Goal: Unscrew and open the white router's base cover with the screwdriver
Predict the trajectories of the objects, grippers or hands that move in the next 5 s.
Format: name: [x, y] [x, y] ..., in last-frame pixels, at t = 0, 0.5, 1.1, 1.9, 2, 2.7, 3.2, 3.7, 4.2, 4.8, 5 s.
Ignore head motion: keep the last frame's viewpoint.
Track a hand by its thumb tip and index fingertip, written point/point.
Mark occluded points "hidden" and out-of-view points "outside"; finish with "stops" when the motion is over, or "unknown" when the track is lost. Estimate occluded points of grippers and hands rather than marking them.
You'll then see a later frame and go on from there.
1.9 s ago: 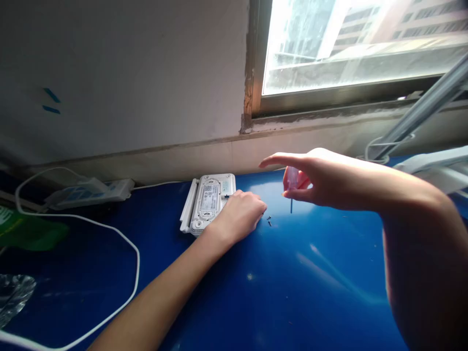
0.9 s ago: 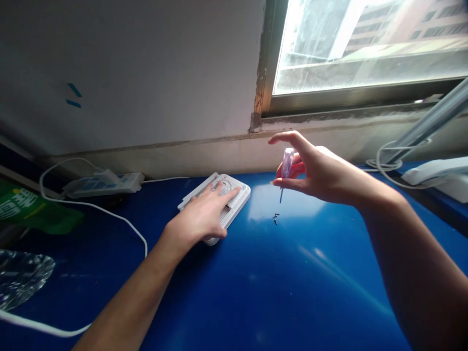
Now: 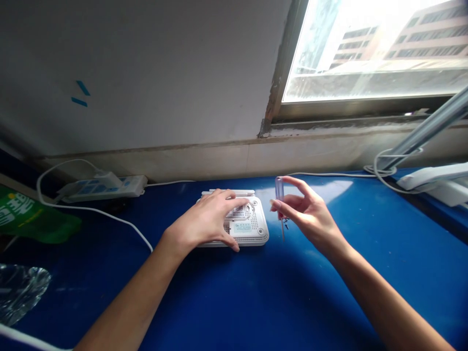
white router body: [235, 220] [232, 224] [232, 224] [232, 224] [232, 224] [234, 221] [231, 223] [230, 223] [230, 206] [232, 228] [233, 220]
white perforated router base cover: [237, 217] [233, 220] [233, 220] [233, 220] [233, 220] [234, 218] [232, 219] [231, 219] [229, 202] [233, 225] [234, 215]
clear-handled screwdriver: [281, 204] [258, 221] [244, 202] [262, 206] [262, 210] [284, 208] [292, 232] [291, 231] [285, 216] [290, 223] [290, 212]
left hand: [240, 249]/[251, 200] [246, 217]/[252, 216] [235, 205]/[243, 200] [248, 214]/[255, 209] [252, 217]/[257, 214] [240, 251]/[242, 199] [233, 253]/[242, 204] [239, 258]/[253, 202] [242, 238]/[245, 178] [236, 261]/[260, 206] [238, 254]/[256, 194]
right hand: [273, 204]/[276, 180] [258, 235]/[272, 224] [289, 195]/[290, 197] [277, 205]/[278, 206] [268, 212]/[269, 210] [276, 210]/[271, 207] [285, 235]/[282, 237] [284, 235]/[282, 237] [279, 218]/[274, 217] [283, 225]/[277, 226] [278, 214]/[272, 215]

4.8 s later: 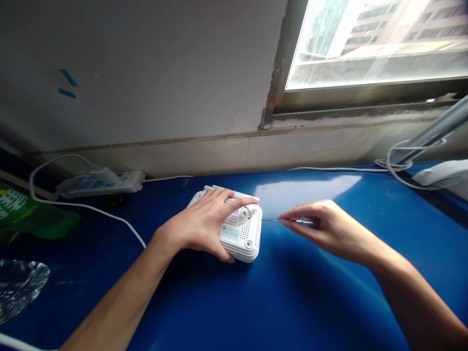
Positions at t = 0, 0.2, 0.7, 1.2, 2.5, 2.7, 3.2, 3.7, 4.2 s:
white router body: [228, 226] [230, 217] [229, 217] [227, 221] [224, 219] [225, 216] [229, 213] [235, 214] [233, 211]
white perforated router base cover: [230, 222] [230, 212] [229, 212] [229, 217] [224, 213] [225, 211] [230, 210] [236, 211] [234, 207]
clear-handled screwdriver: [291, 221] [291, 209] [290, 208] [290, 218] [282, 214] [281, 213] [289, 210] [282, 228] [272, 225]
left hand: [233, 260]/[259, 203] [235, 253]/[254, 190] [234, 253]/[253, 184] [232, 255]/[255, 195] [229, 253]/[255, 186] [231, 248]/[255, 183] [224, 248]/[244, 190] [247, 253]/[240, 190] [228, 243]/[234, 180]
right hand: [283, 223]/[277, 223] [278, 212]/[272, 212] [284, 209]/[276, 207] [280, 218]/[275, 220] [271, 211]/[261, 214] [270, 210]/[262, 212] [283, 214]/[275, 208] [270, 229]/[269, 230] [266, 228]/[255, 221]

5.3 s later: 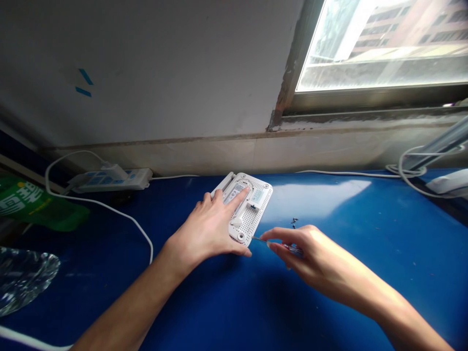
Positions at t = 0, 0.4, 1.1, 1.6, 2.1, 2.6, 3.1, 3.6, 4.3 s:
white router body: [241, 211] [239, 207] [240, 215] [245, 215] [247, 228] stops
white perforated router base cover: [245, 207] [242, 203] [240, 212] [246, 211] [246, 208] [237, 191] [221, 177] [208, 211] [220, 209]
clear-handled screwdriver: [279, 245] [265, 242] [293, 216] [290, 228] [292, 241] stops
left hand: [251, 257]/[245, 187] [237, 240]/[242, 182] [207, 246]/[239, 189] [222, 245]/[244, 187] [229, 231]/[244, 187] [228, 198]/[226, 182] [216, 171]/[207, 173] [204, 172]/[201, 176] [218, 176]/[214, 178]
right hand: [271, 246]/[262, 245] [260, 241]/[267, 256] [283, 213]/[276, 204] [285, 227]/[275, 218] [286, 224]/[279, 190] [279, 217]/[275, 188] [271, 215]/[270, 188] [237, 197]/[237, 194] [242, 197]/[240, 198]

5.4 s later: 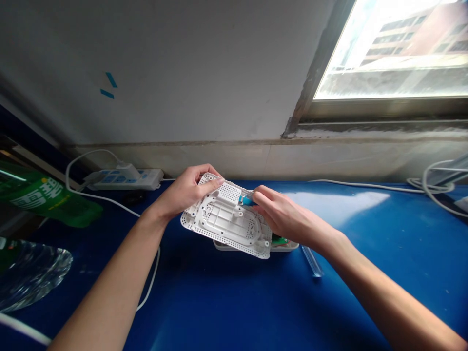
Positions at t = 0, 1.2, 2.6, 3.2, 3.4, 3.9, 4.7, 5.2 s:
white perforated router base cover: [228, 216] [243, 194] [349, 210] stops
clear-handled screwdriver: [309, 256] [309, 256] [309, 256] [309, 256] [309, 256] [309, 256] [321, 225] [330, 235]
left hand: [230, 182]/[223, 184] [232, 163]/[223, 162] [284, 232]/[276, 199] [281, 255]/[276, 204] [282, 257]/[278, 204] [246, 257]/[258, 198] [241, 255]/[257, 200] [242, 256]/[259, 201]
right hand: [253, 208]/[256, 211] [298, 218]/[292, 212] [370, 196]/[369, 191] [315, 206]/[309, 191] [311, 210]/[303, 200] [303, 224]/[307, 223] [313, 212]/[299, 203] [318, 235]/[311, 233]

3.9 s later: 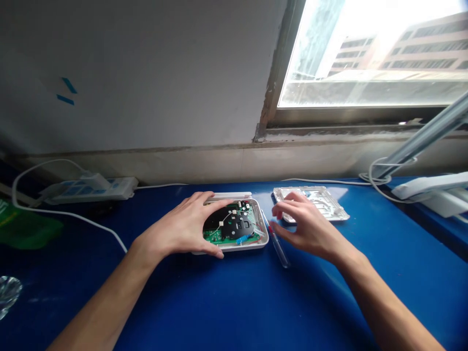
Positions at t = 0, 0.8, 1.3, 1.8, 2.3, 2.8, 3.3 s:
clear-handled screwdriver: [276, 243] [282, 220] [290, 228] [281, 233] [289, 234] [287, 235] [285, 237]
left hand: [220, 258]/[232, 200] [215, 257]/[231, 202] [216, 259]/[233, 203] [215, 260]/[235, 203] [217, 260]/[232, 202] [204, 263]/[227, 202] [200, 259]/[225, 202]
right hand: [272, 221]/[275, 220] [276, 209]/[267, 201] [282, 229]/[278, 228] [277, 239]/[268, 238] [280, 238]/[275, 238] unknown

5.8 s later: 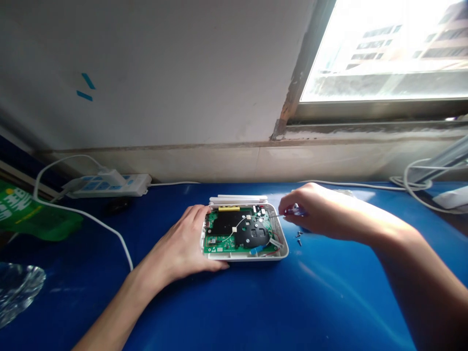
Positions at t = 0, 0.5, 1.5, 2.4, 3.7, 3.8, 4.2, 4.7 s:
clear-handled screwdriver: [289, 213] [287, 215] [294, 212] [293, 206] [268, 192] [275, 190] [290, 228] [309, 245]

